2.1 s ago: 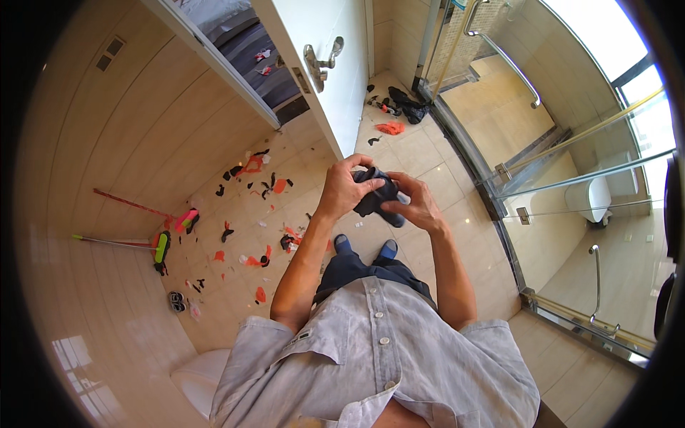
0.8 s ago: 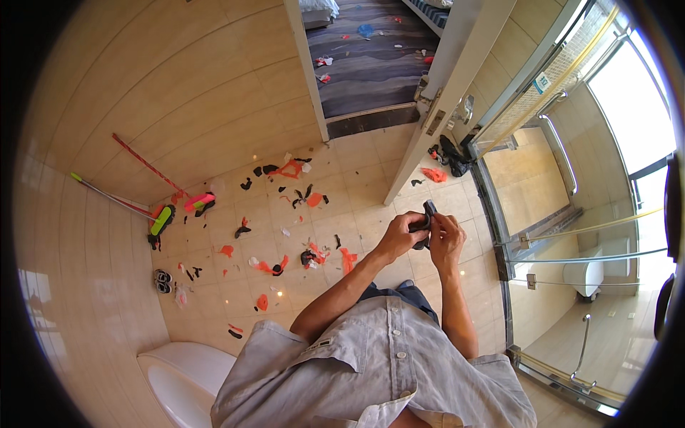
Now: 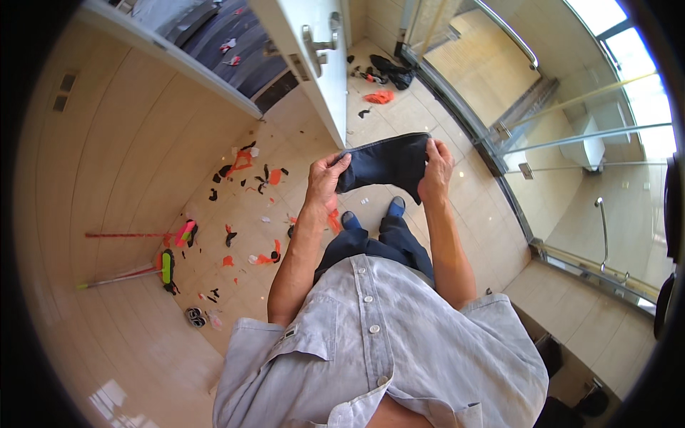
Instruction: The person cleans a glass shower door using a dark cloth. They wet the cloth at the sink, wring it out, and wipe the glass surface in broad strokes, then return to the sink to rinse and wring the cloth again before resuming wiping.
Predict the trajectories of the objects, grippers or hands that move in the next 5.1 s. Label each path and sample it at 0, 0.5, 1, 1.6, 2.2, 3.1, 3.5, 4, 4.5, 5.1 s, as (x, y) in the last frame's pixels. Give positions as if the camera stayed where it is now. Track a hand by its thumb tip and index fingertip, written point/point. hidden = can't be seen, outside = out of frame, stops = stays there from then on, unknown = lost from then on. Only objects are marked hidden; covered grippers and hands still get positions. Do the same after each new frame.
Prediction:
dark blue-grey cleaning cloth: (385, 165) (409, 138) (408, 146) (406, 143) (422, 156) (485, 107) (478, 88) (474, 57) (500, 59) (484, 75)
left hand: (350, 155)/(355, 156) (399, 146)/(407, 141) (393, 132)/(405, 132) (396, 141)/(400, 143) (418, 161)/(418, 154) (467, 80)/(468, 89) (483, 59)/(481, 70) (453, 22)/(464, 34) (482, 49)/(496, 62) (476, 54)/(480, 63)
right hand: (429, 140)/(422, 143) (421, 140)/(423, 137) (422, 148)/(418, 137) (415, 162)/(412, 149) (433, 161)/(425, 127) (499, 99)/(504, 98) (493, 103)/(484, 97) (492, 59)/(494, 60) (515, 49)/(515, 50) (500, 77)/(496, 77)

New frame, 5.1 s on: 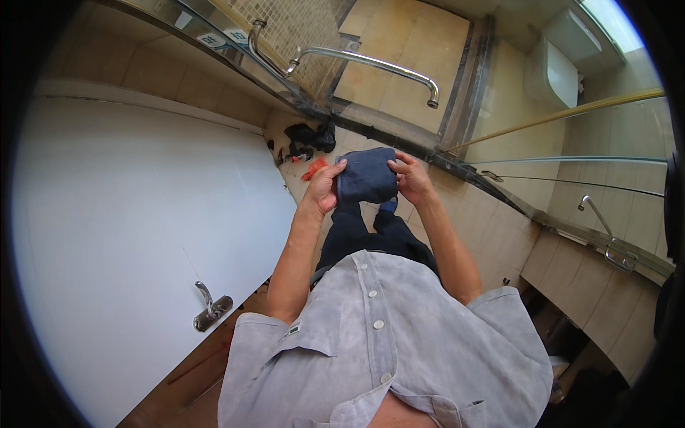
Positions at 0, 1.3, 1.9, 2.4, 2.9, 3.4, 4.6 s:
dark blue-grey cleaning cloth: (366, 175) (348, 124) (351, 105) (366, 104) (369, 86) (363, 44) (388, 107)
left hand: (342, 160)/(354, 161) (290, 110)/(307, 104) (291, 100)/(302, 87) (306, 106)/(318, 87) (335, 92)/(326, 90) (319, 59)/(326, 21) (379, 132)/(380, 124)
right hand: (388, 161)/(387, 152) (408, 80)/(406, 71) (412, 71)/(403, 64) (415, 65)/(407, 61) (417, 66)/(413, 68) (429, 32)/(424, 21) (395, 119)/(386, 107)

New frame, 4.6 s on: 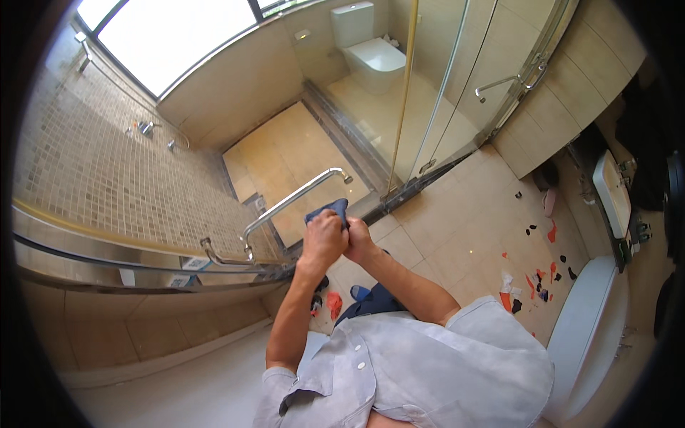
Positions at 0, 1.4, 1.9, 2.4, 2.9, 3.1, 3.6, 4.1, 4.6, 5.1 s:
dark blue-grey cleaning cloth: (331, 211) outside outside outside (65, 78) (46, 123) (81, 187) (72, 111) (50, 172) (52, 209)
left hand: (343, 229)/(338, 224) (305, 56)/(300, 55) (265, 68)/(262, 57) (255, 65)/(253, 58) (126, 111)/(121, 100) (92, 151)/(87, 141) (127, 204)/(125, 203) (151, 234)/(146, 235) (118, 231)/(112, 231) (88, 257)/(81, 257)
right hand: (342, 213)/(329, 212) outside (170, 25)/outside outside unknown

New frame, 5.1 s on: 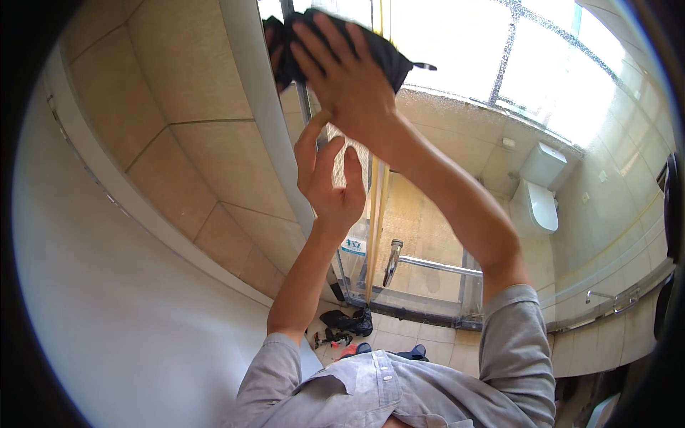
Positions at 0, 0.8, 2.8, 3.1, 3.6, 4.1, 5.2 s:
dark blue-grey cleaning cloth: (342, 53) (356, 225) (449, 217) (543, 169) (596, 170) (545, 161) (555, 202)
left hand: (353, 148)/(346, 136) (342, 242)/(337, 232) (395, 211)/(391, 203) (430, 197)/(427, 191) (492, 176)/(494, 175) (485, 175)/(486, 173) (498, 183)/(502, 171)
right hand: (316, 90)/(302, 48) (349, 242)/(337, 223) (437, 225)/(430, 210) (515, 168)/(546, 150) (581, 163)/(608, 154) (520, 167)/(541, 142) (535, 209)/(556, 195)

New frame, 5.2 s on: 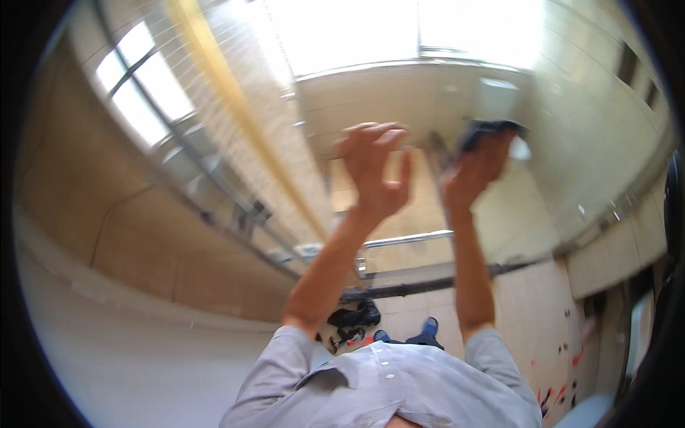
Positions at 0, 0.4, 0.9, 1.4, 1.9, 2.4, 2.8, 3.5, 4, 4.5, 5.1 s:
dark blue-grey cleaning cloth: (489, 139) (507, 106) (513, 144) (574, 133) (589, 102) (533, 204) (565, 150) (583, 139) (580, 161) (603, 128) (534, 208)
left hand: (404, 147)/(401, 134) (436, 140)/(436, 128) (495, 136)/(497, 129) (536, 139)/(540, 132) (541, 143)/(543, 139) (541, 142)/(542, 138) (541, 144)/(542, 140) (543, 150)/(544, 141) (566, 165)/(569, 164) (557, 170)/(563, 170) (549, 190)/(554, 190)
right hand: (468, 155)/(488, 131) (485, 116)/(501, 85) (489, 153)/(510, 129) (559, 132)/(578, 120) (575, 103)/(590, 87) (529, 202)/(545, 197) (553, 151)/(569, 137) (572, 138)/(587, 124) (577, 161)/(587, 160) (598, 122)/(609, 115) (529, 209)/(542, 202)

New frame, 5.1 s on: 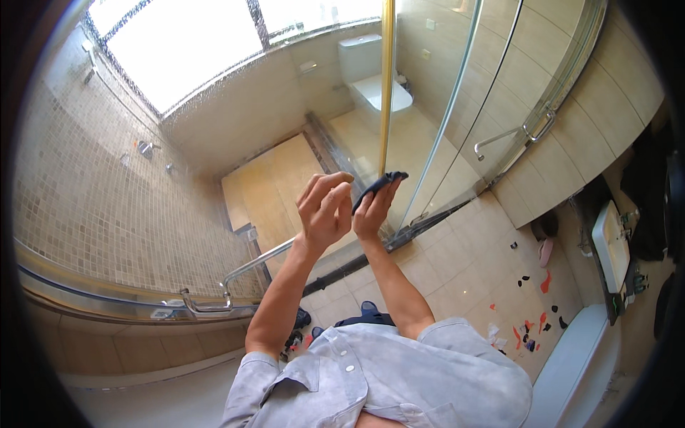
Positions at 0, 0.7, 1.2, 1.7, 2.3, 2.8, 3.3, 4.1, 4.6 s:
dark blue-grey cleaning cloth: (378, 188) (256, 192) (234, 161) (270, 139) (235, 220) (149, 217) (183, 234) (159, 250) (129, 268)
left hand: (344, 187)/(347, 187) (298, 226)/(294, 223) (280, 229)/(279, 226) (318, 194)/(314, 189) (274, 247)/(278, 243) (187, 253)/(188, 244) (219, 260)/(218, 255) (190, 278)/(189, 271) (151, 290)/(148, 283)
right hand: (370, 191)/(390, 176) (245, 221)/(219, 209) (225, 187)/(196, 170) (246, 166)/(236, 129) (238, 239)/(209, 230) (156, 242)/(124, 227) (186, 248)/(159, 237) (165, 264)/(140, 254) (139, 284)/(117, 281)

